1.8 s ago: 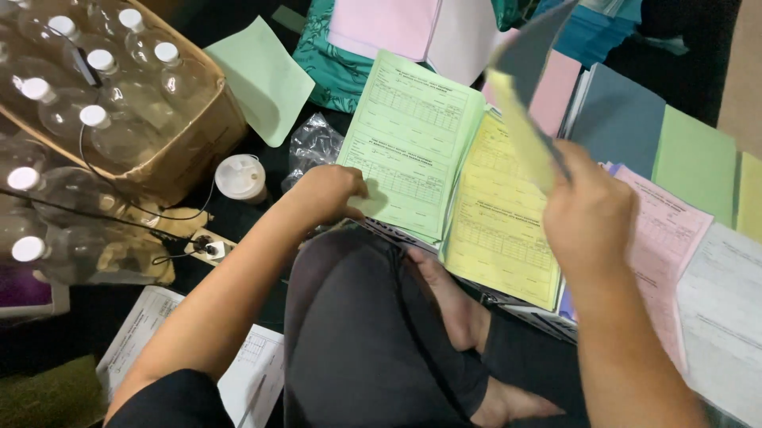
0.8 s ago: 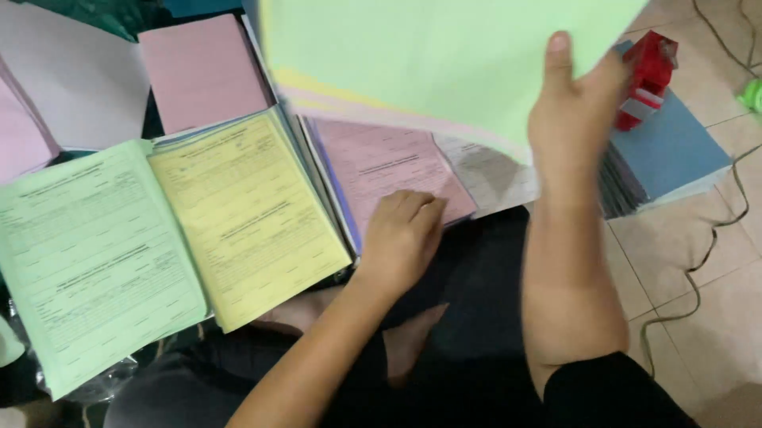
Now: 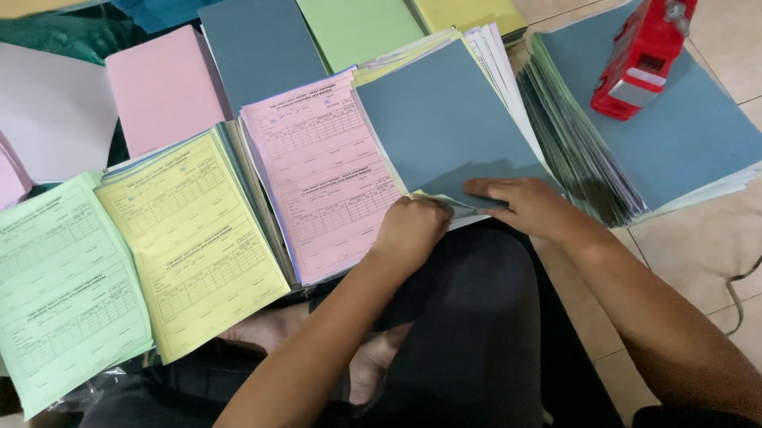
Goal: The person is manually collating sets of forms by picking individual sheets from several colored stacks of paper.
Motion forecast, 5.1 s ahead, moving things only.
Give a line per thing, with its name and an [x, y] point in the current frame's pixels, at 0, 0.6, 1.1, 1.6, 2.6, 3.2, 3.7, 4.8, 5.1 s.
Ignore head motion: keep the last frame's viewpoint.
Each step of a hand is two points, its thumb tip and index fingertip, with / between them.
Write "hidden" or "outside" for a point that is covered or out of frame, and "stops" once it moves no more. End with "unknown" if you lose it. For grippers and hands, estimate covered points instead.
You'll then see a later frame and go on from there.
bundle of collated forms with blue cover: [450, 125] [443, 125] [458, 107] [316, 155] [175, 210] [83, 199] [47, 284] [453, 129] [473, 124]
left hand: [441, 221]/[436, 226] [456, 229]/[442, 229] [356, 246]/[337, 237] [342, 260]/[333, 252] [238, 319]/[229, 309] [123, 352]/[99, 339] [92, 372]/[85, 382] [462, 244]/[450, 232] [460, 236]/[450, 233]
right hand: [483, 210]/[468, 188] [486, 212]/[472, 190] [537, 139]/[549, 132] [371, 218]/[350, 212] [244, 256]/[229, 251] [124, 208]/[139, 190] [122, 333]/[119, 325] [499, 187]/[476, 179] [512, 202]/[492, 188]

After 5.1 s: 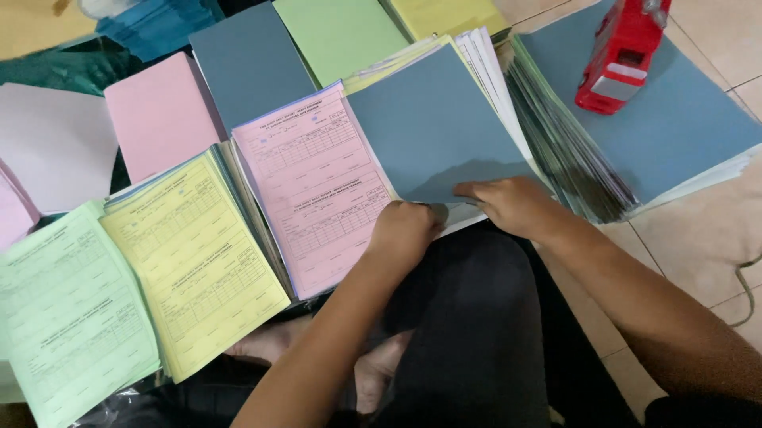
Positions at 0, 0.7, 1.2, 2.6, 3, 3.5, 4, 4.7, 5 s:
bundle of collated forms with blue cover: [438, 125] [303, 149] [281, 180] [20, 301] [74, 300] [431, 50] [448, 121] [447, 119] [383, 95]
left hand: [434, 233]/[426, 231] [340, 282]/[331, 267] [290, 261]/[292, 257] [104, 403]/[101, 390] outside [448, 217]/[440, 216] [453, 227]/[443, 225] [455, 213]/[452, 208] [342, 293]/[322, 277]
right hand: [480, 197]/[461, 185] [357, 193]/[326, 192] [363, 231]/[359, 218] [94, 327]/[85, 326] [105, 304]/[141, 292] [494, 93]/[444, 27] [499, 193]/[470, 179] [513, 196]/[485, 179] [475, 154]/[451, 135]

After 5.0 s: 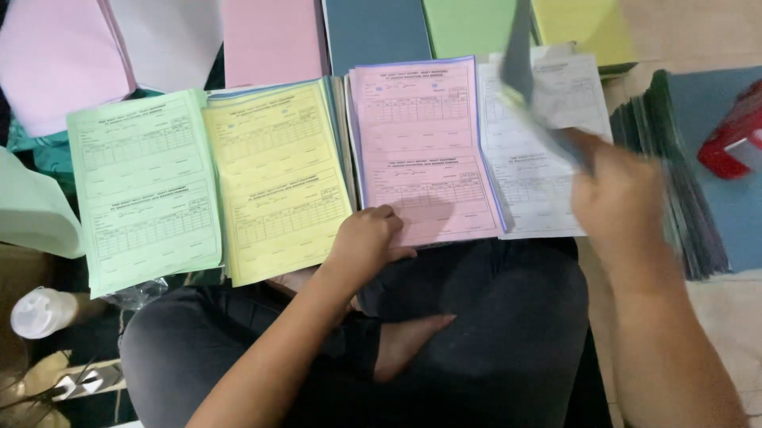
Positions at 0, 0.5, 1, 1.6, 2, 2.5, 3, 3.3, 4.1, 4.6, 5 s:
bundle of collated forms with blue cover: [530, 83] [408, 130] [414, 139] [407, 141] [430, 138] [422, 145] [413, 135] [416, 150] [427, 153] [428, 146] [434, 148]
left hand: [407, 253]/[392, 233] [420, 236]/[409, 226] [442, 262]/[429, 272] [371, 255]/[356, 255] [354, 296]/[334, 304] [363, 311]/[349, 316] [343, 307]/[337, 305] [341, 300]/[334, 306] [309, 293]/[314, 278] [304, 288]/[290, 261] [415, 254]/[408, 243]
right hand: [596, 165]/[580, 140] [450, 206]/[435, 194] [447, 211]/[440, 200] [442, 211]/[453, 194] [449, 206]/[466, 208] [449, 218]/[465, 215] [444, 219]/[450, 201] [433, 230]/[436, 211] [446, 233]/[450, 216] [456, 228]/[462, 214] [466, 227]/[466, 220]

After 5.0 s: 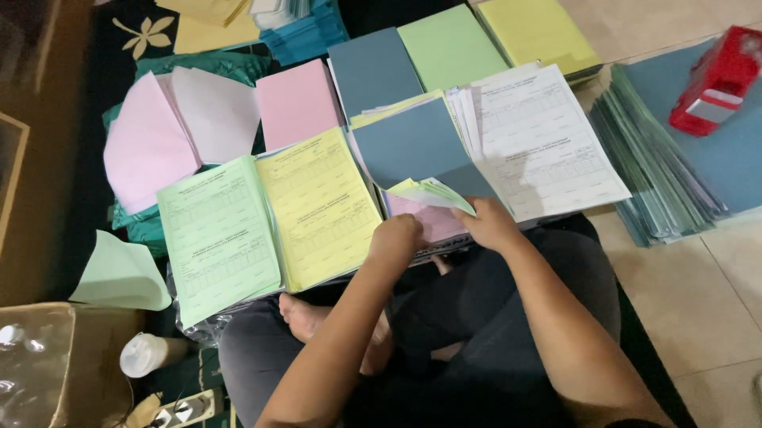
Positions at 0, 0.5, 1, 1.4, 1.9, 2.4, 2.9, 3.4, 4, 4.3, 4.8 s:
bundle of collated forms with blue cover: [417, 155] [428, 155] [418, 164] [397, 145] [286, 200] [280, 204] [273, 214] [245, 180] [179, 247] [255, 159] [512, 99]
left hand: [423, 247]/[415, 239] [424, 250]/[423, 241] [421, 232]/[421, 230] [319, 280]/[303, 267] [295, 281]/[299, 276] [290, 279]/[294, 279] [275, 272]/[273, 275] [217, 311]/[199, 291] [170, 324]/[170, 314] [294, 275]/[285, 255] [527, 216]/[512, 206]
right hand: [457, 212]/[459, 208] [462, 211]/[463, 206] [444, 234]/[440, 214] [452, 183]/[452, 173] [336, 232]/[323, 231] [326, 240]/[323, 238] [329, 254]/[326, 248] [280, 186]/[275, 174] [221, 303]/[223, 283] [322, 160]/[332, 159] [559, 124]/[532, 116]

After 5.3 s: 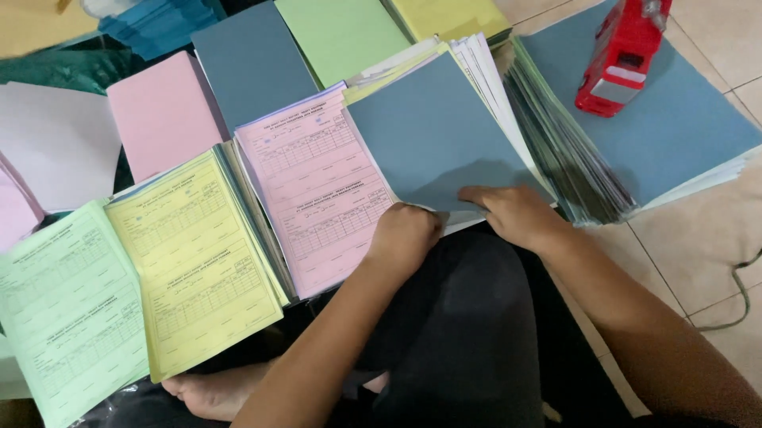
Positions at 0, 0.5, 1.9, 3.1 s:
bundle of collated forms with blue cover: [435, 133] [440, 126] [178, 176] [167, 268]
left hand: [433, 232]/[426, 232] [373, 237]/[367, 229] [208, 363]/[187, 343] [188, 364]/[183, 361]
right hand: [483, 206]/[460, 191] [506, 184]/[515, 169] [257, 226]/[244, 211] [224, 318]/[240, 305]

